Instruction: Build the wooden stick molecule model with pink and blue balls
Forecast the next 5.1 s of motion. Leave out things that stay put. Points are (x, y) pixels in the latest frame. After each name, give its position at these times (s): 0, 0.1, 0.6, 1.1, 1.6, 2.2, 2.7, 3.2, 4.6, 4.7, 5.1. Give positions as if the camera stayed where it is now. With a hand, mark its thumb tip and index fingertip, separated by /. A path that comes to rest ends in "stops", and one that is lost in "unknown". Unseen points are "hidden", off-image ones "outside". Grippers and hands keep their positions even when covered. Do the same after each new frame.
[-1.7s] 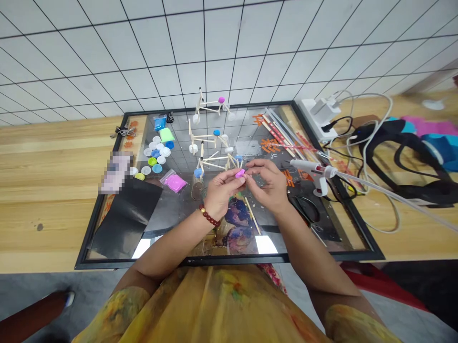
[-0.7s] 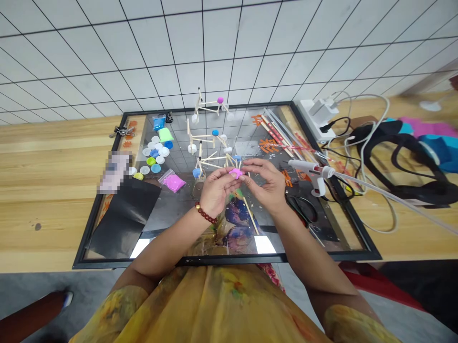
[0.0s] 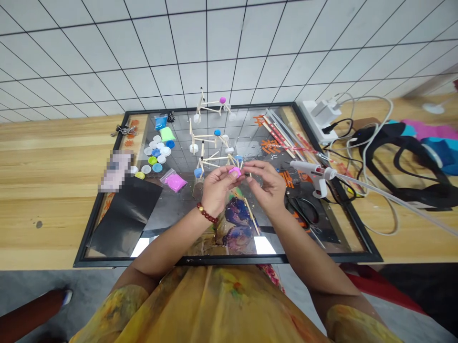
pink clay ball: (235, 172) (237, 173) (237, 172) (242, 176) (245, 177) (246, 180) (242, 175) (244, 173) (240, 172) (241, 174) (245, 174)
left hand: (243, 172)/(237, 170) (243, 172)/(238, 170) (241, 171)/(238, 169) (241, 174)/(241, 170) (246, 175)/(244, 171) (245, 176)/(245, 175) (240, 172)/(239, 171) (245, 176)/(240, 170) (238, 169)/(234, 171) (239, 170)/(236, 173) (241, 169)/(240, 175)
right hand: (248, 178)/(242, 170) (247, 176)/(242, 168) (244, 183)/(236, 176) (242, 181)/(240, 176) (243, 183)/(243, 168) (244, 183)/(241, 176) (244, 181)/(243, 170) (250, 175)/(248, 171) (241, 182)/(242, 162) (238, 185)/(239, 167) (244, 180)/(241, 170)

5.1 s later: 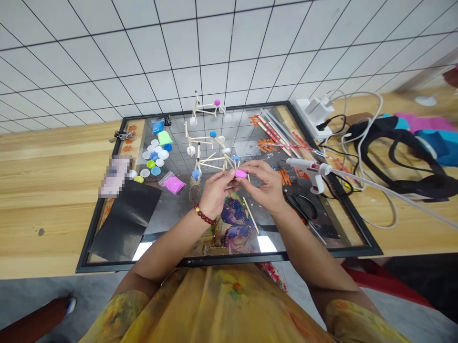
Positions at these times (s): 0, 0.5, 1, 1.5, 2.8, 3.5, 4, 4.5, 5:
right hand: (240, 180)/(237, 170) (239, 179)/(239, 173) (241, 176)/(239, 170) (242, 181)/(234, 174) (246, 174)/(248, 172) (242, 182)/(235, 174) (243, 176)/(242, 173) (245, 179)/(239, 171) (245, 174)/(241, 166)

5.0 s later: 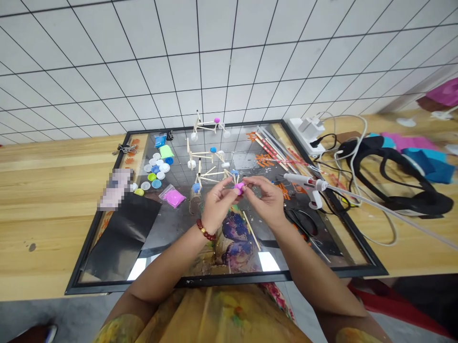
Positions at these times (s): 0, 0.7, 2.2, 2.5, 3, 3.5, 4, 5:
left hand: (243, 189)/(239, 181) (239, 188)/(239, 186) (239, 189)/(240, 187) (240, 189)/(239, 187) (239, 187)/(237, 187) (240, 192)/(242, 191) (239, 188)/(239, 189) (242, 188)/(241, 193)
right hand: (245, 188)/(241, 181) (243, 191)/(242, 186) (241, 188)/(241, 182) (242, 187)/(243, 181) (238, 199)/(232, 188) (242, 192)/(237, 185) stops

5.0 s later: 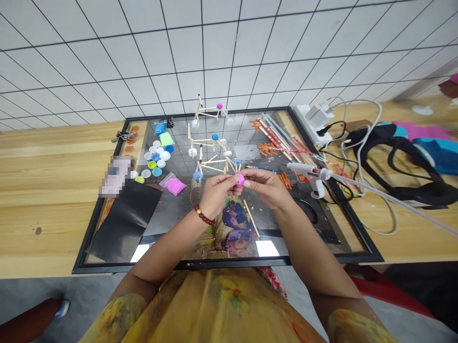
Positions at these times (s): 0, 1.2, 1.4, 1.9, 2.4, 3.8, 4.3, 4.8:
left hand: (244, 175)/(242, 181) (242, 176)/(241, 179) (243, 179)/(247, 180) (248, 182)/(249, 181) (239, 180)/(242, 184) (241, 177)/(237, 170) stops

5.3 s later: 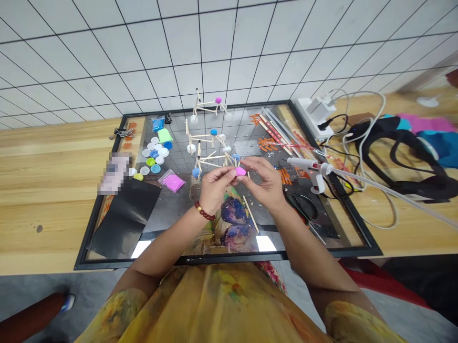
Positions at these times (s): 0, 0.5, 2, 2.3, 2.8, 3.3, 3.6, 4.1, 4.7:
pink clay ball: (240, 171) (238, 172) (240, 172) (239, 172) (236, 146) (237, 144) (231, 149) (234, 144) (228, 148)
left hand: (239, 171)/(237, 169) (236, 170)/(235, 170) (237, 169)/(240, 173) (237, 170)/(240, 173) (228, 177)/(227, 172) (174, 138)/(161, 124) (234, 181)/(235, 174) (235, 168)/(220, 160) (225, 156)/(223, 157)
right hand: (240, 178)/(237, 167) (233, 184)/(237, 169) (242, 177)/(238, 169) (239, 178)/(235, 170) (235, 153)/(234, 144) (235, 148)/(235, 142) (230, 152)/(229, 147) (233, 148)/(232, 142) (226, 153)/(225, 148)

